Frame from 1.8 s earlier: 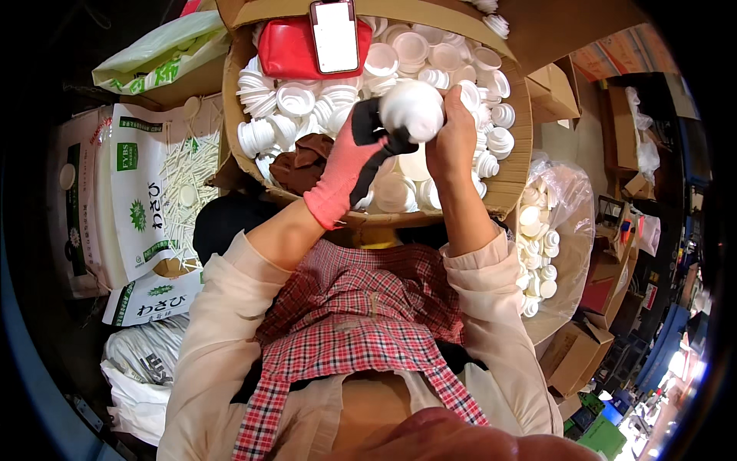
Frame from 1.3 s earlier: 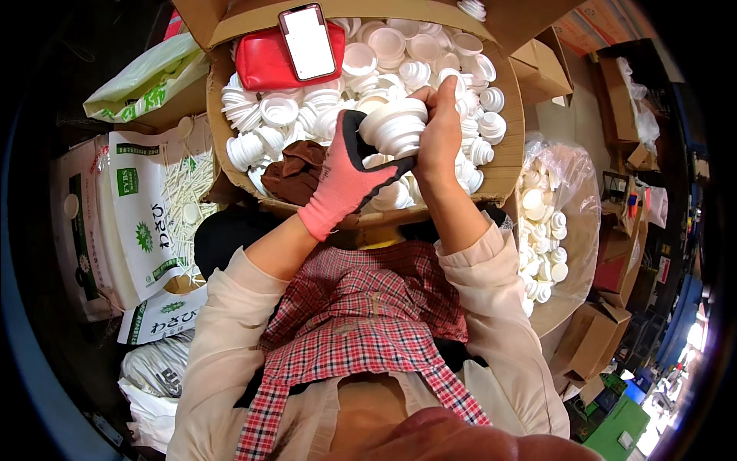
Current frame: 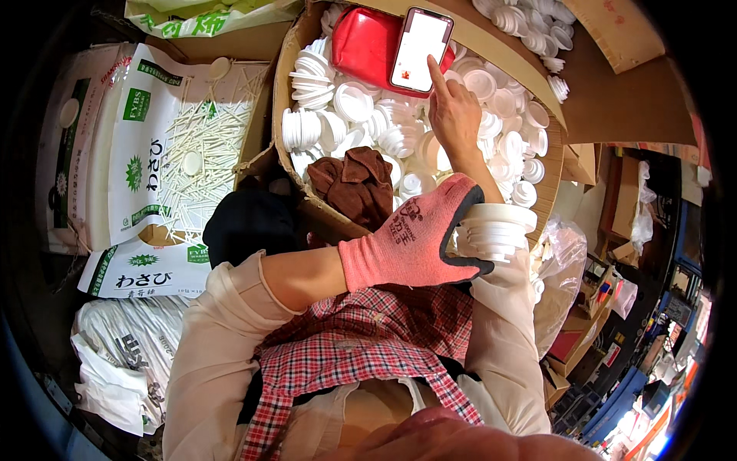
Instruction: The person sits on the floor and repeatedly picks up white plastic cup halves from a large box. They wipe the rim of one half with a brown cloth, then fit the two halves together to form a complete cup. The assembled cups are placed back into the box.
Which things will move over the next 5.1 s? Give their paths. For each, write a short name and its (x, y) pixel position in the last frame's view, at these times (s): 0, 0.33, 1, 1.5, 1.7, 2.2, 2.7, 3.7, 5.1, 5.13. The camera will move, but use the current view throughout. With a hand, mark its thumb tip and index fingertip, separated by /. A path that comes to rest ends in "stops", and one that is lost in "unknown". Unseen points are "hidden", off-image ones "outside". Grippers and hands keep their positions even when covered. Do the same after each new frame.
white ribbed plastic cup half: (496, 235) (496, 237) (477, 190) (477, 194) (463, 212) (452, 221) (453, 180) (462, 184) hidden hidden
cream shallow plastic cup half: (499, 214) (499, 216) hidden hidden hidden hidden hidden (438, 178) (490, 188) (495, 192)
left hand: (476, 264)/(475, 193) (476, 265)/(476, 192) (470, 234)/(452, 162) (446, 192)/(450, 164) (438, 192)/(444, 174) (450, 192)/(445, 182) (457, 185)/(451, 156) (448, 187)/(466, 154) (436, 158)/(440, 166) (439, 160)/(443, 171)
right hand: (436, 92)/(428, 58) (434, 95)/(422, 61) (544, 175)/(497, 146) (509, 176)/(488, 169) (485, 199)/(475, 188) (474, 201)/(469, 197) (471, 189)/(478, 159) (439, 206)/(473, 158) (469, 214)/(502, 168) (478, 220)/(514, 170)

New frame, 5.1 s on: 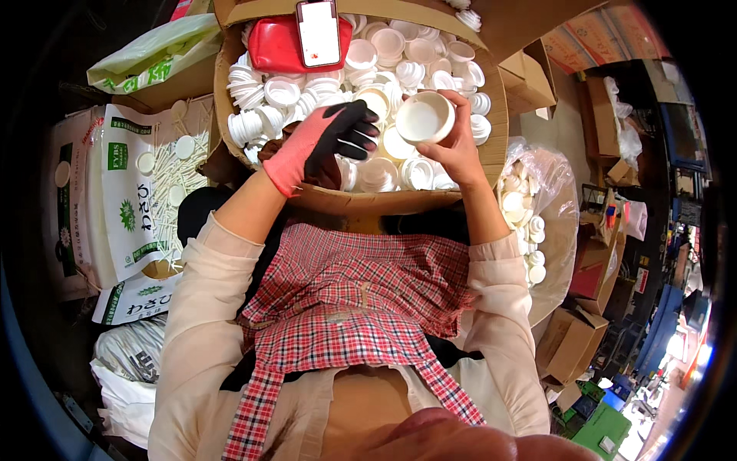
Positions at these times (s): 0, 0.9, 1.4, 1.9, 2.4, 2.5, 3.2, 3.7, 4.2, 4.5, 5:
cream shallow plastic cup half: (425, 118) (346, 102) (316, 79) (344, 88) (355, 89) (362, 100) (364, 100) (392, 112) (379, 102) (386, 106) (506, 129)
white ribbed plastic cup half: hidden hidden (362, 148) (423, 97) (427, 101) (394, 112) (379, 108) (399, 122) (383, 103) (390, 106) (506, 129)
left hand: (360, 107)/(373, 119) (333, 100)/(364, 85) (291, 58)/(337, 55) (302, 56)/(357, 53) (331, 74)/(363, 61) (362, 99)/(373, 75) (371, 112)/(372, 75) (406, 146)/(400, 88) (386, 107)/(382, 72) (386, 114)/(376, 75) (342, 89)/(358, 80)
right hand: (416, 147)/(438, 94) (397, 126)/(396, 79) (360, 158)/(361, 130) (439, 120)/(431, 73) (406, 125)/(437, 76) (381, 138)/(410, 81) (366, 139)/(396, 84) (443, 85)/(406, 98) (423, 88)/(397, 79) (422, 97)/(406, 88) (526, 142)/(524, 132)

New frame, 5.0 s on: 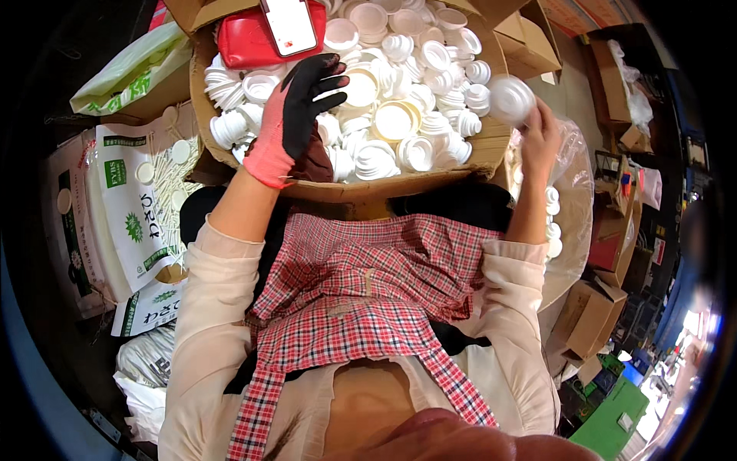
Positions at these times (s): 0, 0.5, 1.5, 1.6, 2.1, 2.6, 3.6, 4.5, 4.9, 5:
cream shallow plastic cup half: (395, 121) (395, 121) (359, 115) (363, 117) (336, 94) (336, 98) (335, 97) (321, 89) (320, 79) (325, 84)
white ribbed plastic cup half: hidden hidden (435, 57) (437, 57) (391, 91) (391, 100) (398, 92) (416, 87) (411, 85) (409, 84)
left hand: (319, 75)/(337, 63) (377, 121)/(384, 125) (348, 93)/(376, 91) (346, 89)/(379, 91) (373, 116)/(343, 70) (349, 110)/(350, 70) (314, 78)/(339, 71) (352, 103)/(343, 65) (358, 102)/(329, 46) (364, 104)/(332, 50)
right hand: (532, 113)/(530, 102) (424, 137)/(415, 102) (425, 65)/(425, 46) (430, 63)/(428, 48) (411, 93)/(396, 65) (388, 131)/(384, 77) (413, 110)/(400, 65) (446, 103)/(419, 61) (424, 111)/(418, 58) (405, 119)/(418, 55)

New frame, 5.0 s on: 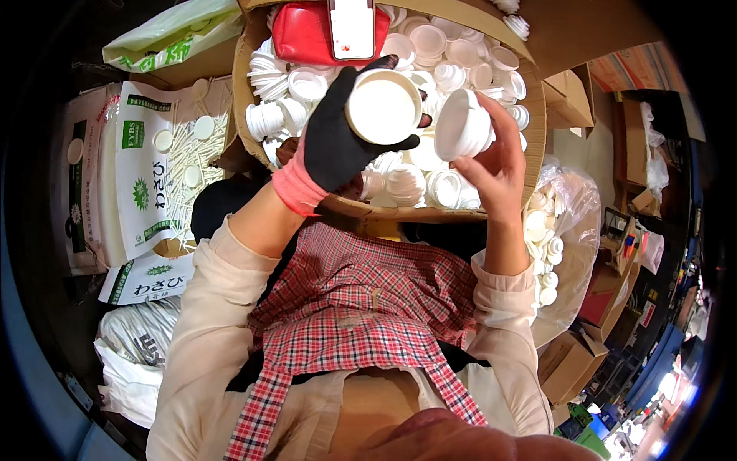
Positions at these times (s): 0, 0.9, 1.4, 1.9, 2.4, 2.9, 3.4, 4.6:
cream shallow plastic cup half: (383, 107) (393, 122) (415, 125) (551, 168) hidden hidden hidden hidden
white ribbed plastic cup half: (463, 126) (409, 129) (422, 133) (551, 168) hidden hidden hidden hidden
left hand: (414, 134)/(393, 70) (405, 142)/(412, 82) (425, 152)/(420, 96) (378, 92)/(396, 80) (428, 167)/(434, 173) (429, 229)/(438, 228) (433, 230)/(443, 227) (426, 187)/(433, 186)
right hand: (451, 160)/(477, 98) (406, 164)/(418, 111) (469, 100)/(425, 100) (547, 168)/(558, 165) (465, 130)/(466, 109) (389, 66)/(380, 50) (391, 50)/(381, 34) (408, 129)/(417, 91)

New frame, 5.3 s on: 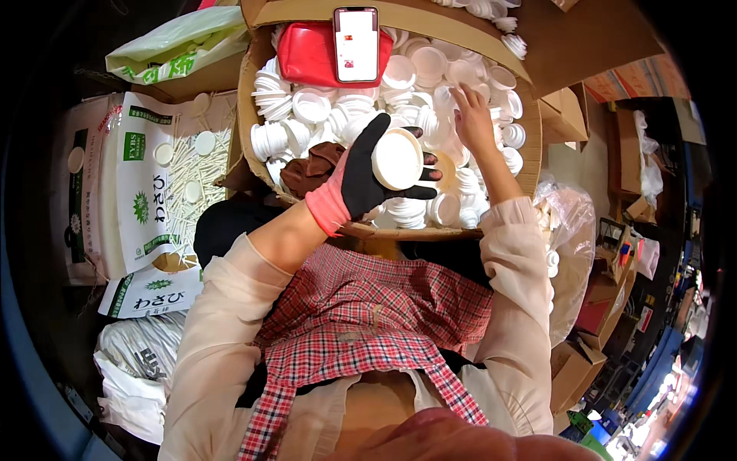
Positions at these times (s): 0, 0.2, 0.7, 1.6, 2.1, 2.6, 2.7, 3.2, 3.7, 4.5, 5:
cream shallow plastic cup half: (397, 159) (399, 159) (384, 143) (393, 153) (386, 152) (397, 153) (395, 156) (393, 154) (394, 147) (414, 155) hidden
white ribbed plastic cup half: hidden (463, 95) (472, 128) (444, 153) (436, 160) (448, 157) (422, 159) (412, 158) (404, 151) (419, 154) hidden
left hand: (378, 116)/(422, 132) (377, 115)/(423, 133) (349, 96)/(417, 102) (359, 106)/(416, 111) (405, 158)/(402, 116) (405, 167)/(403, 115) (409, 165)/(407, 117) (410, 176)/(409, 117) (420, 168)/(421, 119) (425, 164)/(424, 124) (411, 161)/(418, 160)
right hand: (456, 112)/(452, 90) (448, 109)/(444, 84) (495, 143)/(486, 102) (456, 163)/(450, 123) (428, 190)/(443, 129) (423, 187)/(463, 133) (411, 188)/(441, 134) (411, 189)/(423, 140) (409, 194)/(421, 141) (444, 154)/(428, 130) (534, 254)/(546, 258)

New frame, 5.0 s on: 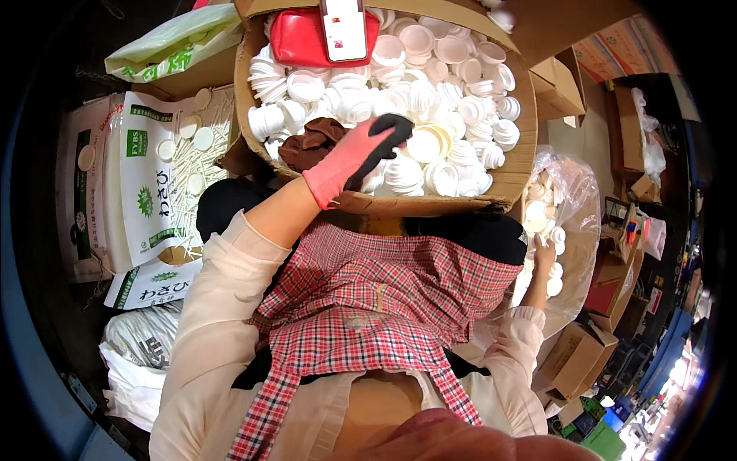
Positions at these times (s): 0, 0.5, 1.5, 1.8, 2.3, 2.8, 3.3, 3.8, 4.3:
cream shallow plastic cup half: (426, 144) (424, 142) (355, 96) (356, 82) (382, 110) (373, 98) (373, 97) (379, 96) (405, 107)
white ribbed plastic cup half: hidden hidden (455, 93) (452, 99) (399, 115) (421, 113) (402, 118) (399, 116) (413, 126)
left hand: (405, 130)/(412, 131) (402, 173)/(398, 159) (316, 64)/(378, 72) (341, 68)/(387, 66) (406, 145)/(400, 105) (399, 126)/(393, 79) (383, 97)/(395, 69) (370, 96)/(399, 70) (416, 142)/(406, 89)
right hand: (540, 231)/(553, 234) (443, 138)/(447, 136) (447, 108)/(463, 83) (462, 113)/(461, 72) (425, 156)/(393, 123) (417, 144)/(439, 91) (397, 150)/(429, 96) (392, 151)/(427, 98) (471, 86)/(412, 94)

